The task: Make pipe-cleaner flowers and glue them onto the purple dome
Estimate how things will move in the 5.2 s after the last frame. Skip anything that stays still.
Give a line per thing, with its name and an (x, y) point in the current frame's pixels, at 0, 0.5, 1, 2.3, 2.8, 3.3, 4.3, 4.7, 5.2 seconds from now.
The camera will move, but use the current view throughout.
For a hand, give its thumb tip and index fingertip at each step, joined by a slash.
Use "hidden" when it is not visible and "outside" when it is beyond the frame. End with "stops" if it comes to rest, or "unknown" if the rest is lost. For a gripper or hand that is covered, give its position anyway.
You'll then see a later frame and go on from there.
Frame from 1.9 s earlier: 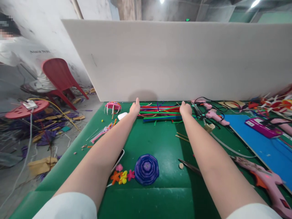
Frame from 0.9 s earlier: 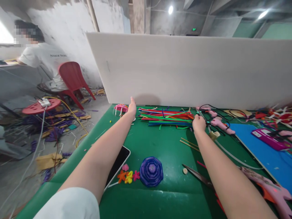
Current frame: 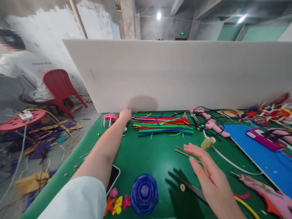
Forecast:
pink pipe-cleaner craft with white legs: (109, 119) (109, 119) (109, 119) (109, 119) (109, 119) (109, 119) (94, 115) (50, 138) outside
white earbud case: (125, 129) (125, 129) (125, 129) (125, 129) (125, 129) (125, 129) (125, 129) (124, 131) (133, 149)
left hand: (133, 115)/(131, 113) (131, 114)/(132, 113) (138, 116)/(140, 116) (133, 118)/(132, 116) (131, 115)/(130, 113) (94, 146)/(96, 148) (92, 129)/(95, 132) (40, 162)/(49, 163) outside
right hand: (190, 160)/(184, 151) (201, 171)/(195, 164) (193, 172)/(187, 166) (186, 172)/(182, 170) (187, 174)/(182, 172) (187, 178)/(183, 174) (126, 136)/(118, 132) (122, 137)/(120, 132) (113, 129)/(116, 127)

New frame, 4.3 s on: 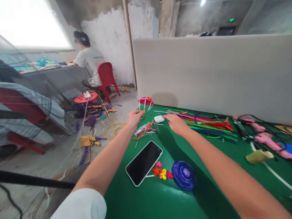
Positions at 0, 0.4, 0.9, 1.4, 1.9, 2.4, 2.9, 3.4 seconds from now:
pink pipe-cleaner craft with white legs: (146, 102) (122, 112) (98, 120) (94, 119) (100, 120) (112, 119) (147, 103) (156, 107)
white earbud case: (159, 119) (163, 120) (171, 136) hidden hidden hidden (167, 133) (165, 126)
bunch of short pipe-cleaner scraps: (145, 130) (145, 130) (145, 130) (145, 130) (141, 134) (142, 135) (147, 133) (147, 133)
left hand: (146, 112)/(145, 115) (124, 125)/(125, 128) (107, 138)/(109, 140) (106, 136)/(109, 139) (112, 137)/(115, 140) (122, 138)/(124, 140) (146, 114)/(146, 116) (154, 115)/(154, 117)
right hand: (171, 124)/(164, 119) (163, 124)/(161, 120) (156, 116)/(157, 116) (145, 112)/(144, 110) (140, 125)/(138, 123) (145, 129)/(145, 124) (163, 134)/(163, 127) (166, 132)/(165, 124)

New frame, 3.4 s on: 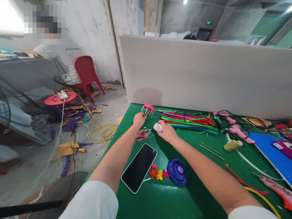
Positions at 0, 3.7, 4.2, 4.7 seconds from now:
right hand: (159, 133)/(158, 125) outside (277, 216)/(265, 201) (270, 168)/(263, 161)

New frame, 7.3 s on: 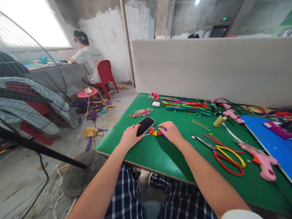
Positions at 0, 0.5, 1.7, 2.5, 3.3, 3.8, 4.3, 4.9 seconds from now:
black smartphone in a pale case: (145, 126) (135, 129) (130, 131) (143, 128) stops
small round wooden piece: (193, 137) (193, 137) (193, 137) (193, 137) (188, 137) (185, 137) (181, 140) (182, 141)
left hand: (143, 135)/(141, 124) (131, 138)/(129, 127) (143, 134)/(143, 137) (142, 113)/(142, 114) (176, 139)/(176, 129) (183, 140)/(184, 131) (182, 139)/(184, 139) (182, 140)/(184, 141)
right hand: (159, 128)/(158, 127) (162, 128)/(160, 129) (167, 123)/(165, 121) (212, 134)/(208, 130) (194, 136)/(192, 136) (187, 135)/(187, 136) (207, 131)/(205, 130) (214, 134)/(213, 134)

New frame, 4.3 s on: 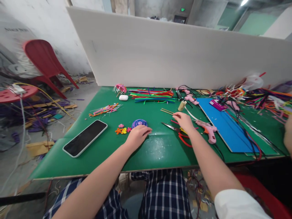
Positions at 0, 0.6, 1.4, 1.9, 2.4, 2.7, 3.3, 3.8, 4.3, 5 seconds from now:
short orange pipe cleaner: hidden (179, 119) (147, 125) (134, 120) (138, 122) (139, 122) (108, 99) hidden hidden hidden
pink pipe cleaner: (175, 122) (175, 122) (175, 122) (175, 122) (175, 122) (175, 122) (175, 122) (178, 124) (168, 112) (143, 101)
left hand: (151, 132)/(152, 131) (151, 133)/(153, 133) (153, 129)/(151, 121) (134, 121)/(136, 121) (137, 122)/(138, 123) (135, 123)/(138, 122) (104, 102)/(103, 96) (115, 109)/(117, 106) (134, 113)/(137, 110) (126, 117)/(130, 118)
right hand: (172, 118)/(171, 117) (179, 119)/(178, 119) (148, 120)/(151, 116) (152, 115)/(150, 116) (140, 123)/(141, 124) (142, 121)/(143, 122) (148, 117)/(147, 118) (179, 122)/(179, 123) (173, 105)/(174, 105) (161, 99)/(160, 98)

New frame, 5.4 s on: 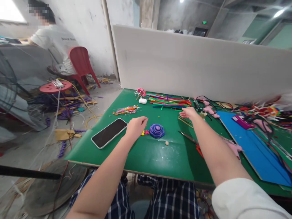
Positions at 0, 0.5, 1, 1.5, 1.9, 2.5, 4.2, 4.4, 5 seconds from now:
pink glue gun with orange trigger: (233, 148) (233, 148) (233, 148) (233, 148) (233, 148) (233, 148) (233, 146) (237, 145) (251, 147)
left hand: (148, 121)/(150, 122) (160, 136)/(159, 124) (156, 132)/(156, 124) (145, 120)/(144, 115) (129, 111)/(127, 110) (156, 98)/(155, 99) (229, 201)/(184, 196) unknown
right hand: (181, 108)/(180, 110) (190, 121)/(188, 119) (178, 115)/(174, 112) (173, 111)/(171, 111) (175, 117)/(172, 117) (180, 122)/(176, 121) (230, 148)/(235, 155) (234, 147)/(236, 151) (234, 149)/(239, 148)

